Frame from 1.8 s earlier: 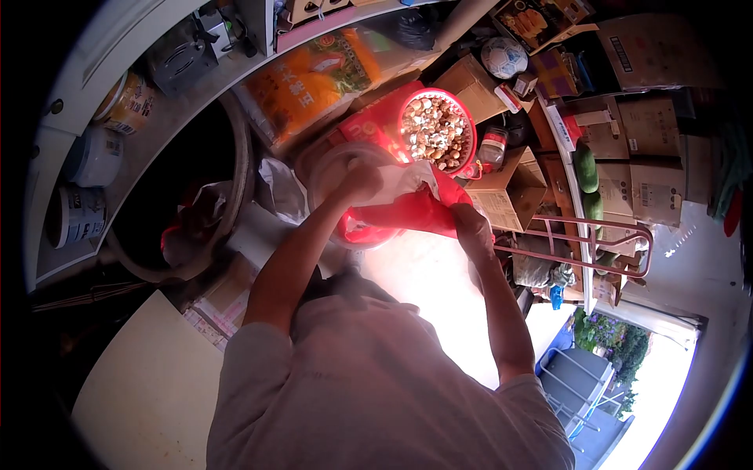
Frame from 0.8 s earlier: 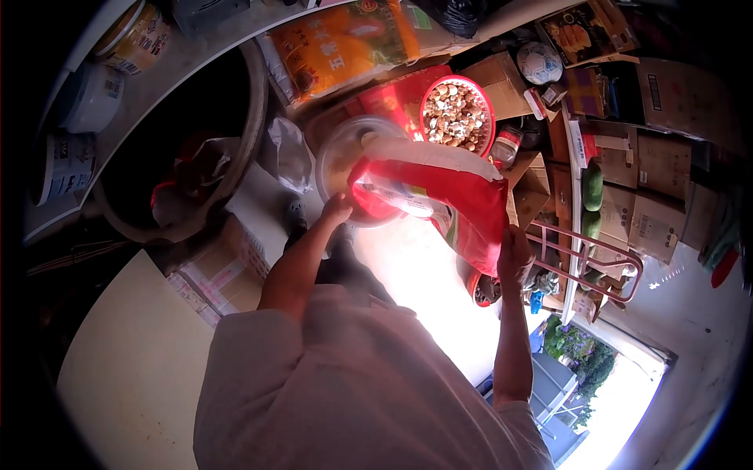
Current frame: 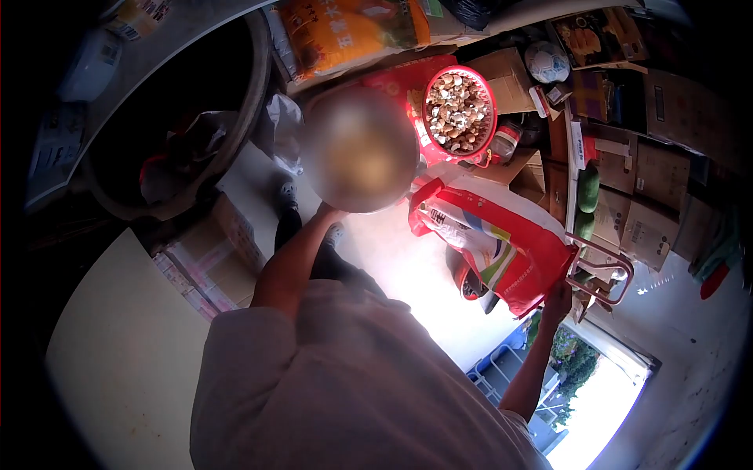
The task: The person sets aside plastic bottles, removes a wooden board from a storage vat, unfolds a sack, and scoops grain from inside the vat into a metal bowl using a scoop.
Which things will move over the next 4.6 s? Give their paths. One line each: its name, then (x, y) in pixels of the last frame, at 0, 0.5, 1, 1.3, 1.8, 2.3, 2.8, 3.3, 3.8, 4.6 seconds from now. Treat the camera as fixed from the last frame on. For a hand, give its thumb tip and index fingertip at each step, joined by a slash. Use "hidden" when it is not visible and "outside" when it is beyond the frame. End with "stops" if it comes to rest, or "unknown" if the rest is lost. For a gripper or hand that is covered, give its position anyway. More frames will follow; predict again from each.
red and white rice sack: (494, 237) (503, 234) (470, 209) (454, 214) (450, 201) (446, 195) (443, 222) (430, 246) (447, 274) (470, 304)
left hand: (358, 209)/(350, 193) (400, 219)/(389, 191) (366, 163)/(365, 161) (338, 168)/(335, 162) (349, 174)/(347, 171) (344, 172)/(345, 170) (383, 212)/(394, 201) (405, 250)/(414, 247) (416, 270)/(423, 269) (441, 283)/(449, 282)
right hand: (558, 284)/(559, 280) (554, 293)/(553, 291) (549, 267)/(546, 265) (547, 249)/(547, 245) (545, 239)/(543, 237) (541, 237)/(539, 235) (494, 290)/(494, 287) (445, 272)/(440, 266) (450, 301)/(457, 285) (493, 326)/(480, 317)

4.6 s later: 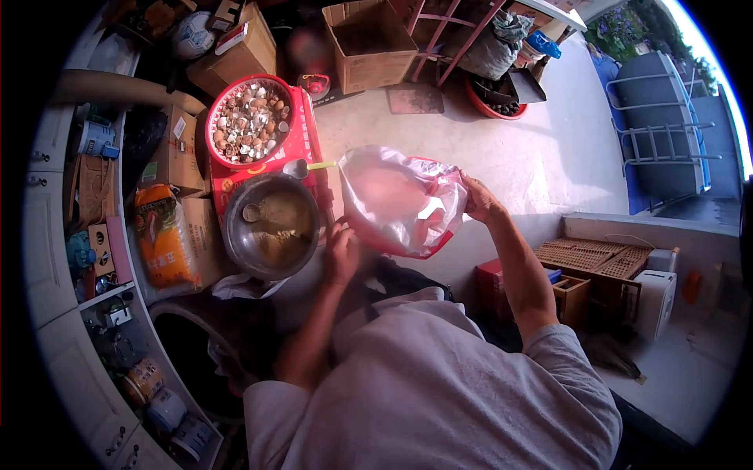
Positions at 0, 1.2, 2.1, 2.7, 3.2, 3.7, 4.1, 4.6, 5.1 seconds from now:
red and white rice sack: (402, 202) (408, 186) (545, 173) (580, 167) (586, 157) (610, 155) (617, 150) (611, 129) (634, 148)
left hand: (348, 238)/(351, 229) (344, 180)/(341, 179) (519, 137)/(517, 129) (565, 129)/(558, 136) (578, 136)/(573, 132) (600, 130)/(597, 125) (602, 118)/(598, 115) (589, 97)/(584, 90) (628, 131)/(625, 126)
right hand: (463, 169)/(446, 179) (476, 181)/(482, 187) (578, 180)/(576, 181) (604, 185)/(602, 184) (601, 167)/(602, 169) (622, 165)/(623, 166) (631, 162)/(631, 160) (629, 149)/(628, 148) (637, 128)/(633, 125)

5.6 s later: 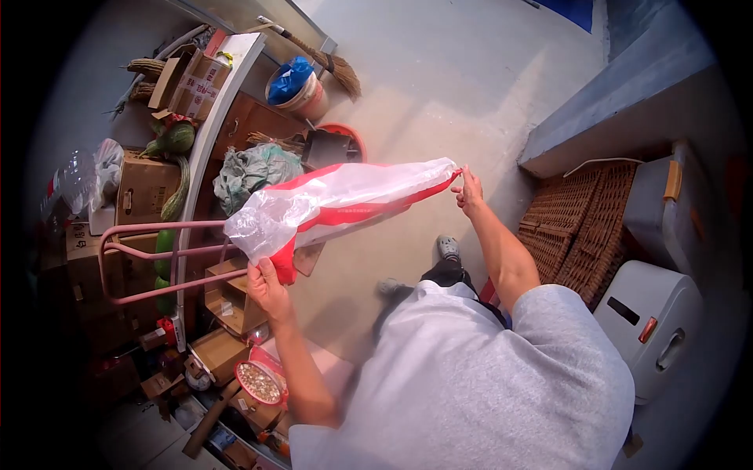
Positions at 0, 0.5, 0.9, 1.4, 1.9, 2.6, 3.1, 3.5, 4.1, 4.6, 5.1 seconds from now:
red and white rice sack: (335, 206) (256, 251) (285, 274) (233, 291) (219, 394) (210, 359) (275, 336) (264, 350) (303, 354) (311, 386) (305, 408)
left hand: (260, 259)/(268, 248) (179, 317)/(185, 303) (181, 332)/(190, 325) (146, 339)/(148, 324) (122, 441)/(124, 426) (236, 432)/(213, 425) (216, 402)/(221, 389) (200, 429)/(196, 407) (263, 431)/(264, 423) (285, 441)/(289, 435) (297, 453)/(306, 452)
right hand: (464, 167)/(461, 179) (399, 200)/(398, 203) (420, 179)/(419, 181) (412, 172)/(417, 158) (327, 288)/(326, 300) (317, 272)/(321, 274) (372, 251)/(374, 260) (371, 251)/(373, 258) (349, 235)/(365, 245) (337, 268)/(352, 279) (298, 298)/(311, 301)

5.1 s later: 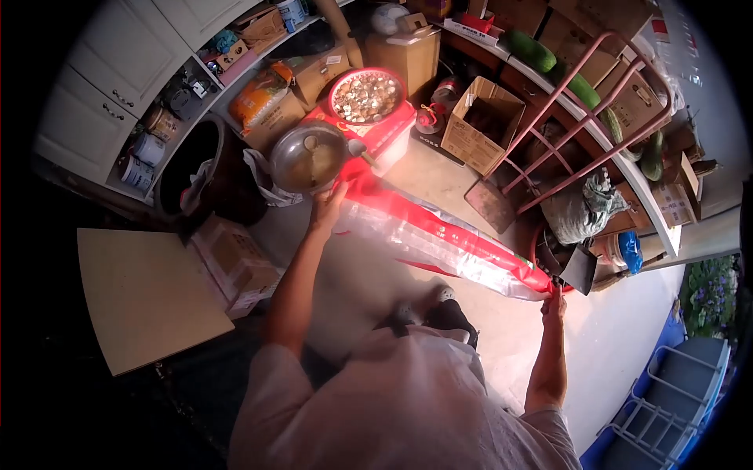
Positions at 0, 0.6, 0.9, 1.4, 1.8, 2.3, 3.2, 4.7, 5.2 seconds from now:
red and white rice sack: (435, 235) (393, 151) (368, 118) (306, 97) (275, 83) (271, 80) (284, 84) (478, 258) (542, 305)
left hand: (343, 183)/(342, 199) (292, 121)/(293, 138) (259, 141)/(268, 144) (268, 177)/(274, 181) (276, 176)/(289, 184) (281, 175)/(294, 184) (294, 188)/(298, 192) (394, 168)/(396, 168) (534, 203)/(533, 204)
right hand: (565, 285)/(557, 296) (550, 191)/(546, 202) (508, 98)/(503, 109) (323, 14)/(318, 26) (232, 28)/(232, 40) (219, 33)/(219, 44) (239, 24)/(243, 33) (526, 397)/(516, 394) (512, 433)/(509, 427)

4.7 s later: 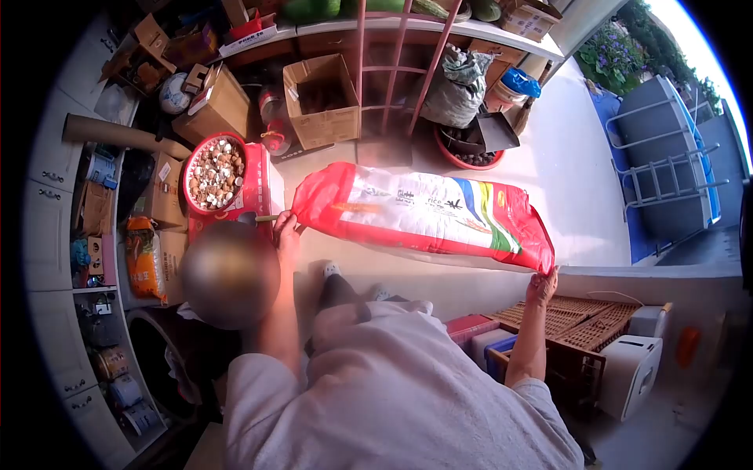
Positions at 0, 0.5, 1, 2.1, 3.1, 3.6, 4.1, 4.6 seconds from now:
red and white rice sack: (424, 215) (502, 195) (564, 192) (537, 186) stops
left hand: (292, 216)/(294, 214) (422, 128)/(421, 130) (538, 124)/(534, 117) (483, 160)/(482, 153) (383, 284)/(373, 280) (405, 324)/(395, 325) (361, 346)/(356, 343) (331, 344)/(333, 343)
right hand: (558, 266)/(549, 271) (574, 294)/(567, 293) (597, 285)/(592, 283) (564, 237)/(561, 239) (492, 184)/(493, 189) (357, 147)/(353, 151) (293, 205)/(295, 208) (270, 225)/(270, 214)

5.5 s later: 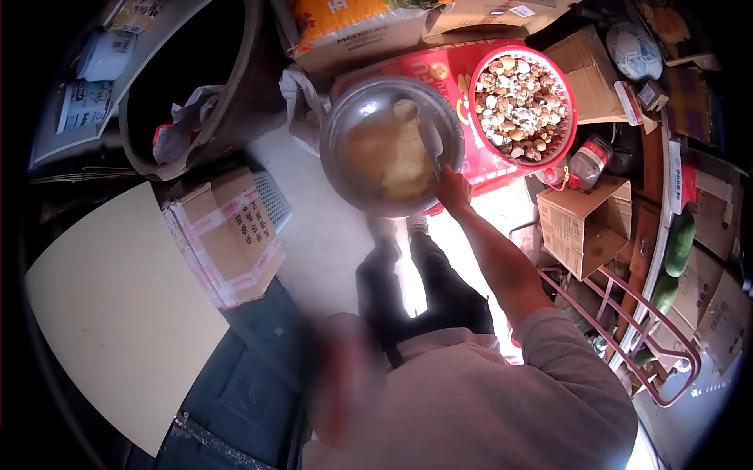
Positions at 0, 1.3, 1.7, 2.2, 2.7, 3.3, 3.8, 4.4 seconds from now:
metal scoop with yellow-green handle: (432, 146) (196, 65) hidden hidden hidden hidden hidden hidden
left hand: (354, 346)/(352, 339) (144, 156)/(141, 159) (143, 159)/(140, 161) stops
right hand: (435, 184)/(445, 178) (199, 72)/(207, 68) (256, 55)/(265, 49) (253, 62)/(258, 57) (246, 68)/(251, 64) (239, 72)/(242, 68) stops

